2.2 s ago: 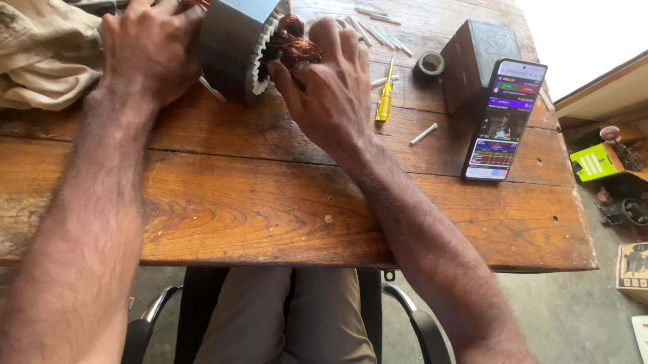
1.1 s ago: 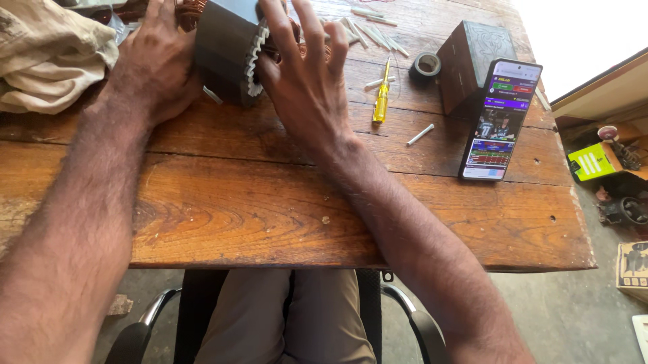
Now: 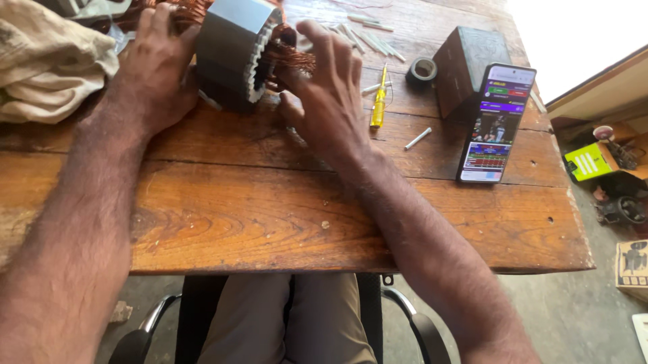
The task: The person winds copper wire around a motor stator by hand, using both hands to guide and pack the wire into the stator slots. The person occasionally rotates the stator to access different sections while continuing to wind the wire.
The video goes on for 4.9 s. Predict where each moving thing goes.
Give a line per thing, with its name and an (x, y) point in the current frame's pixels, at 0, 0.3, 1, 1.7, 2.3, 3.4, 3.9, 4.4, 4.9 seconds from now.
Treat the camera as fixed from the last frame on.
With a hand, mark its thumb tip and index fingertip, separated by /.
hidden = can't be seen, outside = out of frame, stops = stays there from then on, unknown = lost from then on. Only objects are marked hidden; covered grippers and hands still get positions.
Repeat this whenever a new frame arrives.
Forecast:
copper wire coil bundle: (291, 58) (292, 59) (296, 56) (297, 57) (298, 56) (299, 53) stops
left hand: (179, 81)/(196, 28) (187, 80)/(200, 26) (194, 74)/(204, 31) (199, 73)/(203, 31) (189, 89)/(198, 24) (198, 86)/(216, 40) (216, 76)/(225, 26) (181, 90)/(203, 27) (177, 82)/(199, 17)
right hand: (283, 99)/(274, 60) (278, 98)/(274, 77) (280, 96)/(274, 72) (278, 97)/(276, 73) (283, 95)/(281, 74) (267, 88)/(271, 70) (267, 88)/(278, 69) (266, 87)/(283, 70) (267, 87)/(286, 68)

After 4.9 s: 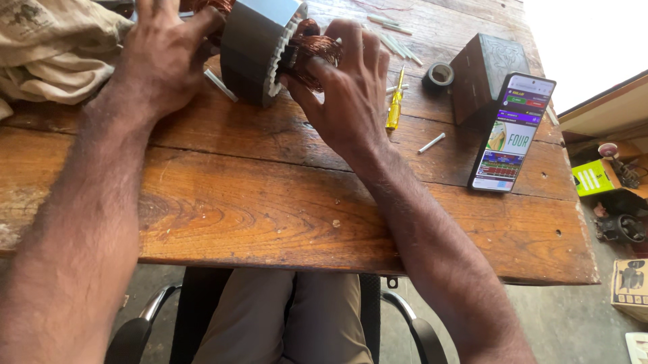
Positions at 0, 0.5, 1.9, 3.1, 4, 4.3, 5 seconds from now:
copper wire coil bundle: (318, 49) (320, 48) (322, 54) (315, 65) stops
left hand: (190, 72)/(217, 9) (191, 70)/(221, 15) (209, 71)/(229, 18) (205, 83)/(232, 39) (210, 85)/(224, 42) (215, 73)/(225, 34) (212, 81)/(230, 44)
right hand: (282, 83)/(302, 66) (285, 86)/(301, 67) (300, 94)/(300, 69) (290, 117)/(290, 86) (287, 108)/(290, 84) (285, 108)/(289, 82) (281, 109)/(287, 85)

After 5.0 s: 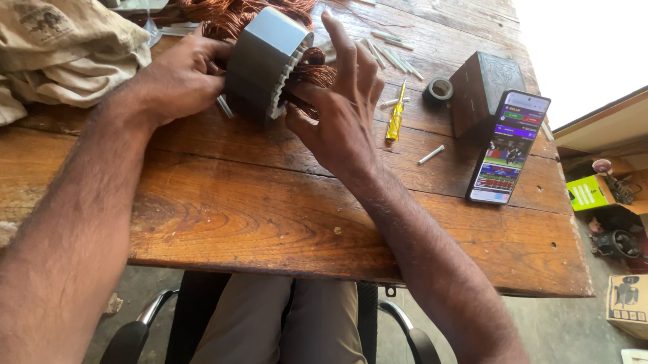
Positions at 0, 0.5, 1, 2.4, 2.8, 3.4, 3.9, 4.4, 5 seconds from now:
left hand: (218, 89)/(236, 55) (226, 87)/(243, 56) (237, 81)/(235, 50) (228, 77)/(235, 44) (218, 96)/(234, 37) (215, 87)/(233, 42) (221, 99)/(236, 48) (226, 90)/(235, 49) (231, 78)/(231, 53)
right hand: (285, 118)/(291, 95) (277, 110)/(286, 85) (280, 118)/(291, 89) (291, 123)/(298, 94) (289, 114)/(292, 88) (287, 116)/(288, 90) (298, 120)/(303, 99) stops

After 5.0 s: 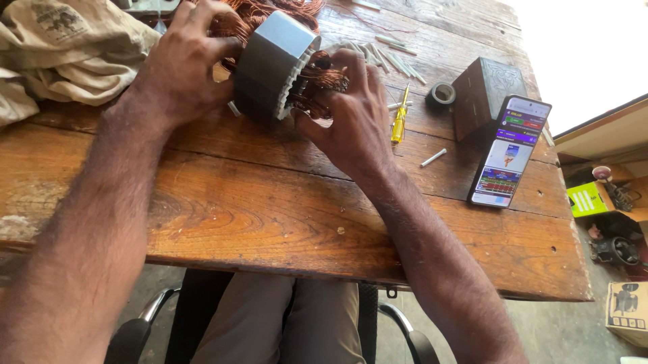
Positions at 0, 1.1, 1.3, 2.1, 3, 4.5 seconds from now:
right hand: (298, 122)/(310, 100) (305, 123)/(306, 94) (305, 120)/(305, 93) (297, 119)/(298, 92) (302, 120)/(302, 95) (289, 118)/(294, 89)

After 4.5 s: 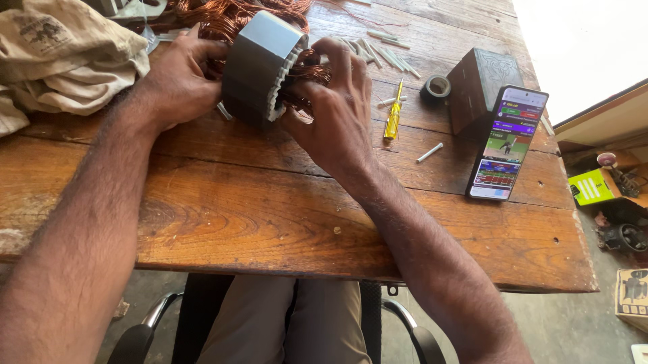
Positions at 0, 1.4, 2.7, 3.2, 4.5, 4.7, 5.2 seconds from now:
left hand: (236, 88)/(235, 57) (227, 88)/(226, 55) (218, 80)/(223, 49) (206, 86)/(222, 47) (194, 81)/(222, 42) (196, 79)/(222, 42) (195, 86)/(217, 42)
right hand: (284, 117)/(288, 88) (280, 121)/(288, 91) (282, 112)/(298, 92) (291, 115)/(301, 100) (290, 115)/(294, 96) (286, 110)/(288, 92) (282, 105)/(284, 88)

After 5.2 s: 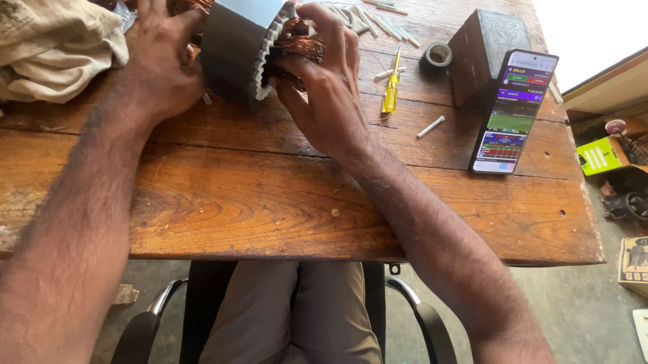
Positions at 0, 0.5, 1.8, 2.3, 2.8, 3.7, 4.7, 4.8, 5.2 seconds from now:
grey metal motor stator: (244, 45) (246, 47) (245, 54) (246, 60) (247, 55) (246, 48) stops
left hand: (183, 67)/(201, 17) (190, 72)/(213, 11) (203, 54)/(212, 28) unknown
right hand: (275, 83)/(276, 64) (276, 83)/(275, 68) (278, 72)/(293, 68) (281, 65)/(305, 75) (281, 75)/(304, 70) outside outside/(633, 78) outside/(642, 92) outside/(609, 151)

